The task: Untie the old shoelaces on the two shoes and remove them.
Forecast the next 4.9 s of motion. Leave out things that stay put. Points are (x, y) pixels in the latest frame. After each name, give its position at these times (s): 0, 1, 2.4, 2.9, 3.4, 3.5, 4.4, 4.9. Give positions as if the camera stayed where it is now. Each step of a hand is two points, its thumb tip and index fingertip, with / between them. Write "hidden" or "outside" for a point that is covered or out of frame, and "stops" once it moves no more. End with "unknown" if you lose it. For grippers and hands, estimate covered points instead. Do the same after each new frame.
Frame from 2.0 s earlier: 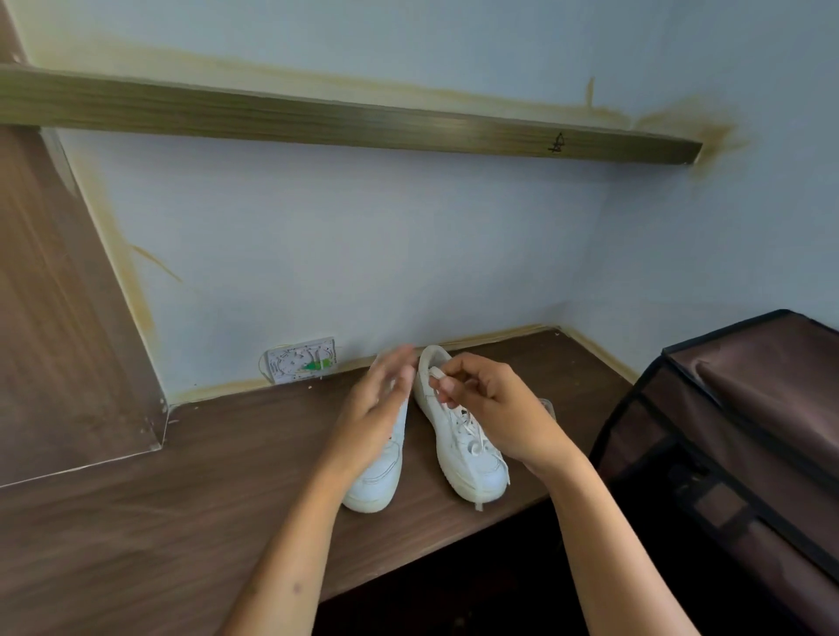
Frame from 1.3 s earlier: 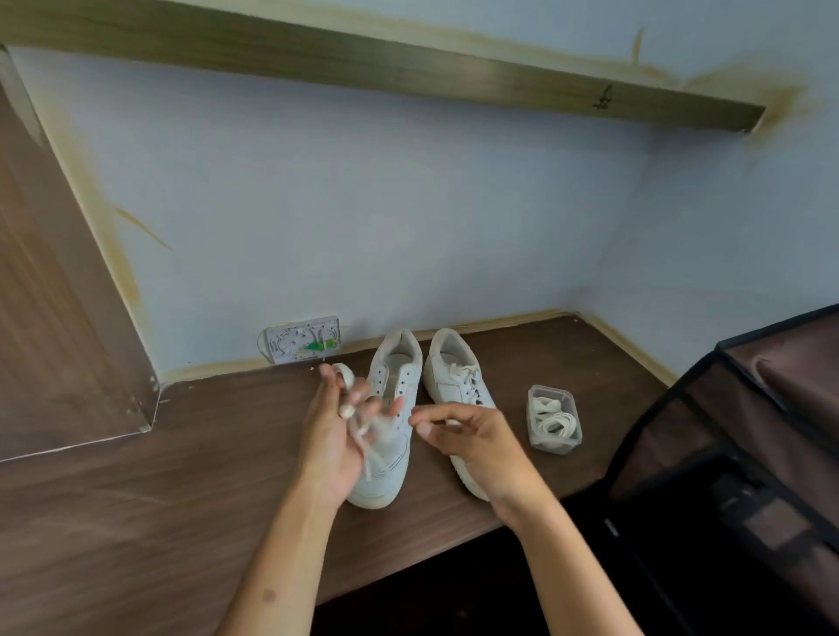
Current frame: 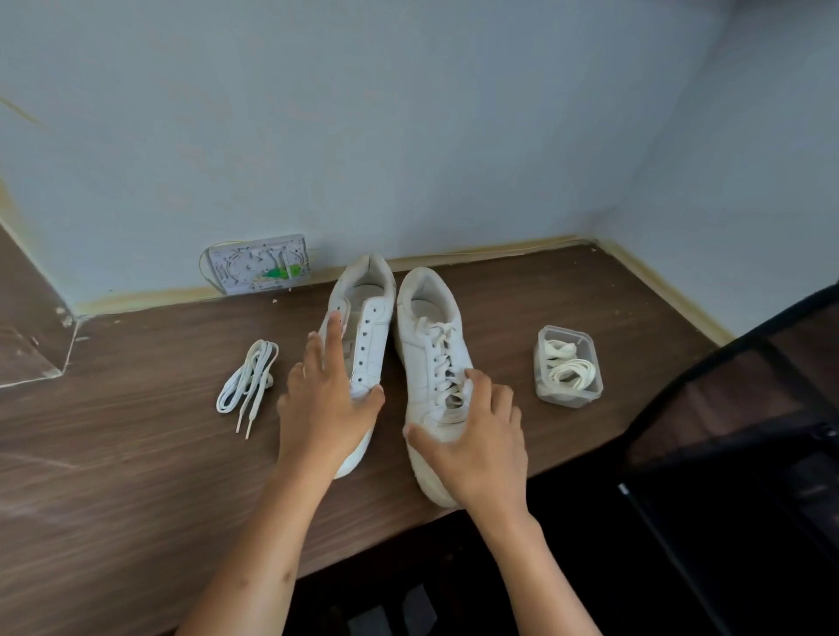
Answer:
white sneaker without laces: (355, 359) (364, 343) stops
white sneaker with laces: (434, 378) (444, 390) (435, 395) stops
white shoelace: (444, 367) (455, 336) (437, 363) (442, 368) stops
left hand: (380, 384)/(333, 307) (443, 367)/(421, 314) (424, 376)/(418, 362) (391, 377)/(385, 374) (401, 379)/(361, 410) (379, 373)/(353, 392) (412, 344)/(424, 341) (435, 338)/(423, 333)
right hand: (407, 422)/(464, 368) (486, 307)/(470, 322) (441, 334)/(442, 327) (544, 334)/(549, 325) (461, 386)/(472, 364) (459, 390)/(469, 368) (395, 416)/(476, 360) (397, 415)/(477, 358)

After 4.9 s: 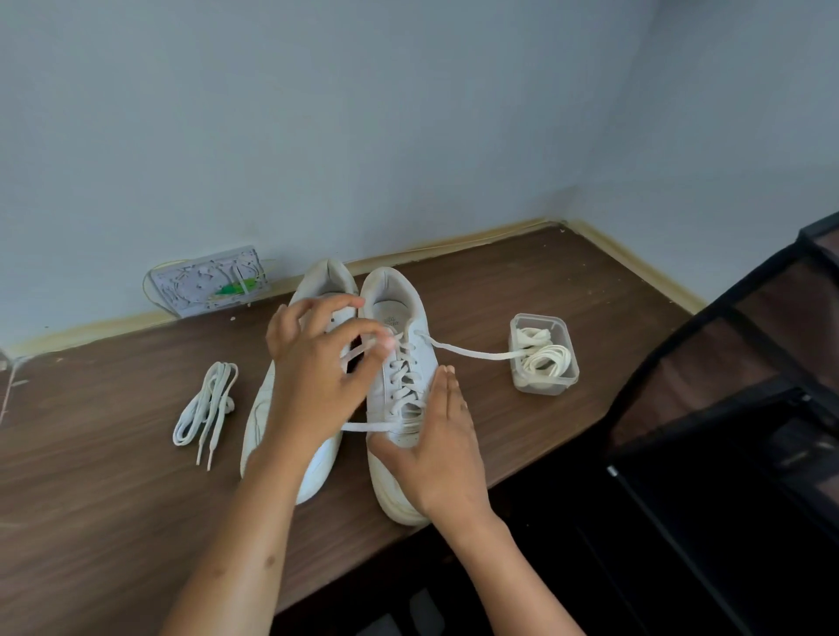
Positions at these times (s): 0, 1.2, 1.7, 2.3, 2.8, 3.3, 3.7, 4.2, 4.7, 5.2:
white sneaker with laces: (402, 393) (396, 391) (396, 390) (391, 391) (389, 389) (390, 388) (397, 385) (397, 376) (404, 384) (406, 383)
white shoelace: (405, 376) (396, 378) (398, 377) (390, 373) (396, 375) (387, 368) (362, 367) (383, 367) (402, 360) (399, 362)
left hand: (394, 341)/(384, 337) (387, 343)/(388, 351) (390, 343)/(381, 340) (337, 323)/(319, 294) (373, 328)/(374, 325) (314, 321)/(321, 324) (268, 327)/(273, 325) (307, 350)/(316, 321) (402, 391)/(381, 360) (400, 393)/(367, 347)
right hand: (364, 426)/(445, 356) (357, 420)/(440, 353) (359, 418)/(438, 348) (361, 414)/(432, 340) (363, 425)/(427, 341) (364, 415)/(426, 341) (367, 407)/(439, 341) (346, 443)/(346, 426) (424, 342)/(415, 318) (398, 333)/(398, 337)

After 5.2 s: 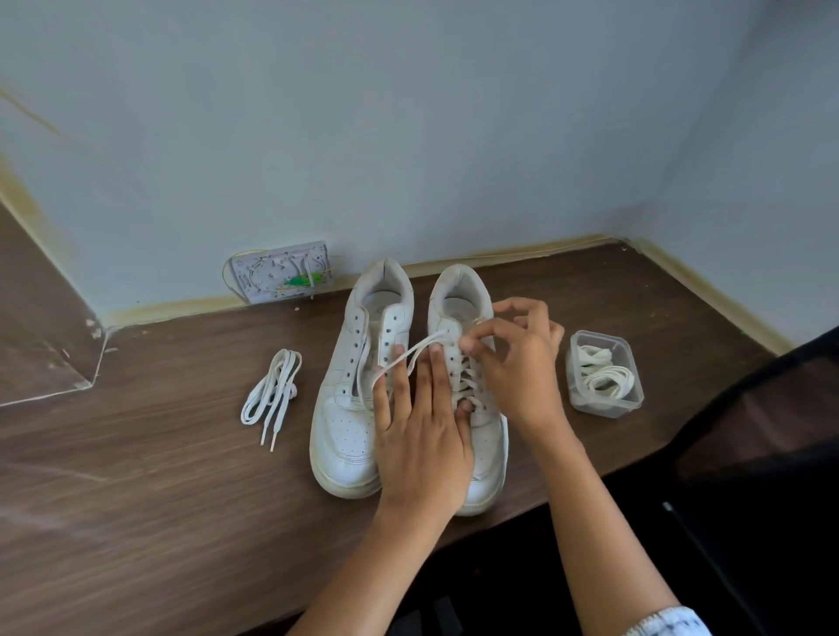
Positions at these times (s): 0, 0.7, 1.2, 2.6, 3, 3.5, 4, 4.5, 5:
white sneaker with laces: (468, 388) (480, 385) (478, 386) (484, 381) (487, 381) (483, 380) stops
white shoelace: (463, 367) (484, 359) (477, 365) (485, 361) (495, 352) (484, 365) (486, 359) (488, 361) (481, 371)
left hand: (461, 398)/(431, 349) (444, 406)/(455, 350) (451, 406)/(453, 350) (470, 404)/(466, 353) (470, 401)/(470, 350) (472, 402)/(465, 355) (471, 407)/(464, 359) (474, 400)/(461, 352) (470, 406)/(456, 353)
right hand: (463, 339)/(463, 342) (512, 326)/(510, 325) (490, 330)/(487, 326) (490, 334)/(487, 320) (570, 327)/(564, 319) (488, 329)/(485, 319) (506, 326)/(500, 329) (540, 330)/(538, 317) (477, 349)/(471, 329)

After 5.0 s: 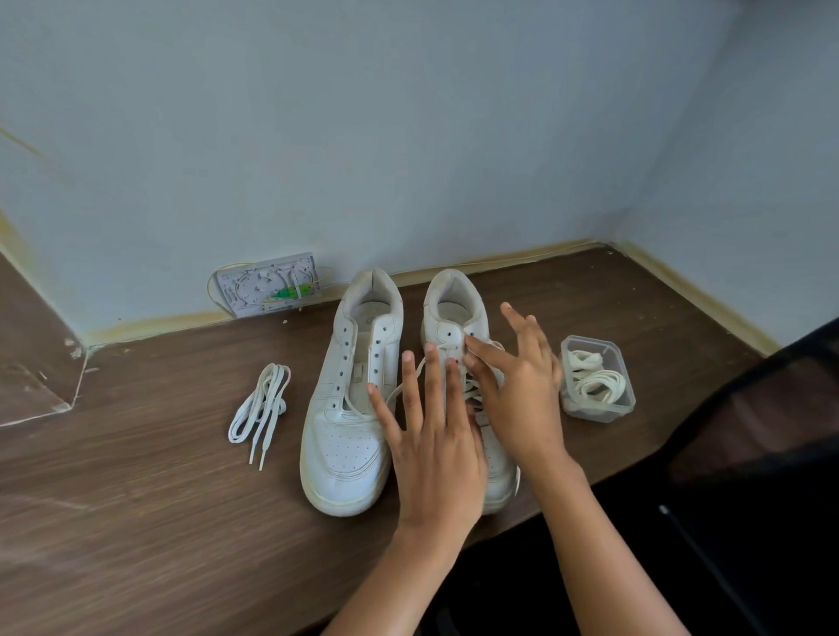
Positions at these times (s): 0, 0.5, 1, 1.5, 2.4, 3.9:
white shoelace: (473, 380) (477, 373) (474, 372) (475, 371) (470, 371) (491, 374)
left hand: (463, 416)/(447, 363) (466, 413)/(450, 362) (461, 416)/(448, 364) (463, 415)/(449, 363) (464, 417)/(449, 363) (468, 399)/(447, 359)
right hand: (468, 358)/(462, 338) (486, 346)/(485, 347) (484, 347)/(482, 349) (484, 342)/(485, 339) (465, 348)/(474, 341) (562, 328)/(569, 321)

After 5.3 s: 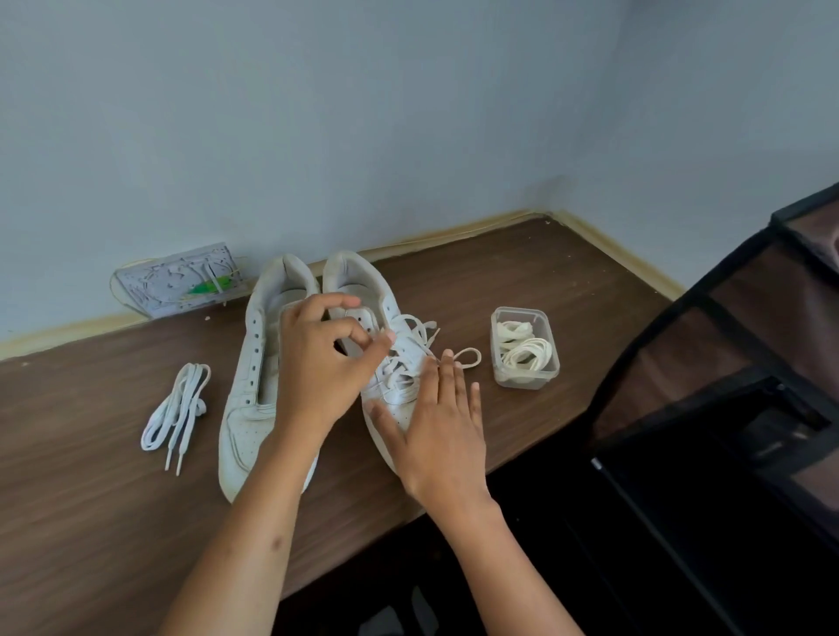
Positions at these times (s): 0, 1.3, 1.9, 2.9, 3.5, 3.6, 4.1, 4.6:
left hand: (394, 329)/(378, 350) (371, 337)/(376, 335) (368, 315)/(351, 316) (382, 324)/(367, 304) (313, 313)/(317, 300) (350, 330)/(359, 319) (384, 343)/(392, 340) (388, 326)/(375, 335)

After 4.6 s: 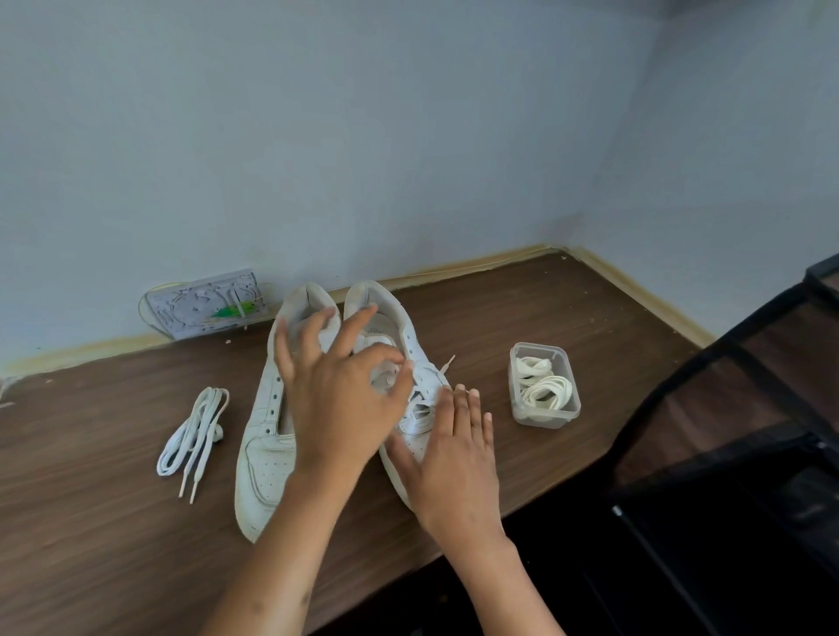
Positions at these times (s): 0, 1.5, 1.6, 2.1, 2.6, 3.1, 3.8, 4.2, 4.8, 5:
white shoelace: (419, 399) (394, 384) (393, 382) (409, 392) (402, 391) (408, 391) (409, 396) (407, 395) (396, 391) (395, 388)
left hand: (411, 361)/(397, 368) (310, 323)/(311, 325) (308, 321)/(304, 322) (380, 365)/(389, 362) (351, 329)/(341, 303) (380, 364)/(384, 361) (373, 374)/(382, 370) (377, 381)/(385, 377) (370, 386)/(379, 377) (357, 386)/(368, 372)
right hand: (391, 430)/(448, 376) (394, 429)/(449, 373) (393, 429)/(450, 373) (391, 427)/(447, 375) (394, 427)/(448, 373) (390, 427)/(445, 375) (387, 424)/(445, 378) (387, 420)/(443, 375) (409, 370)/(418, 384) (419, 372)/(418, 393)

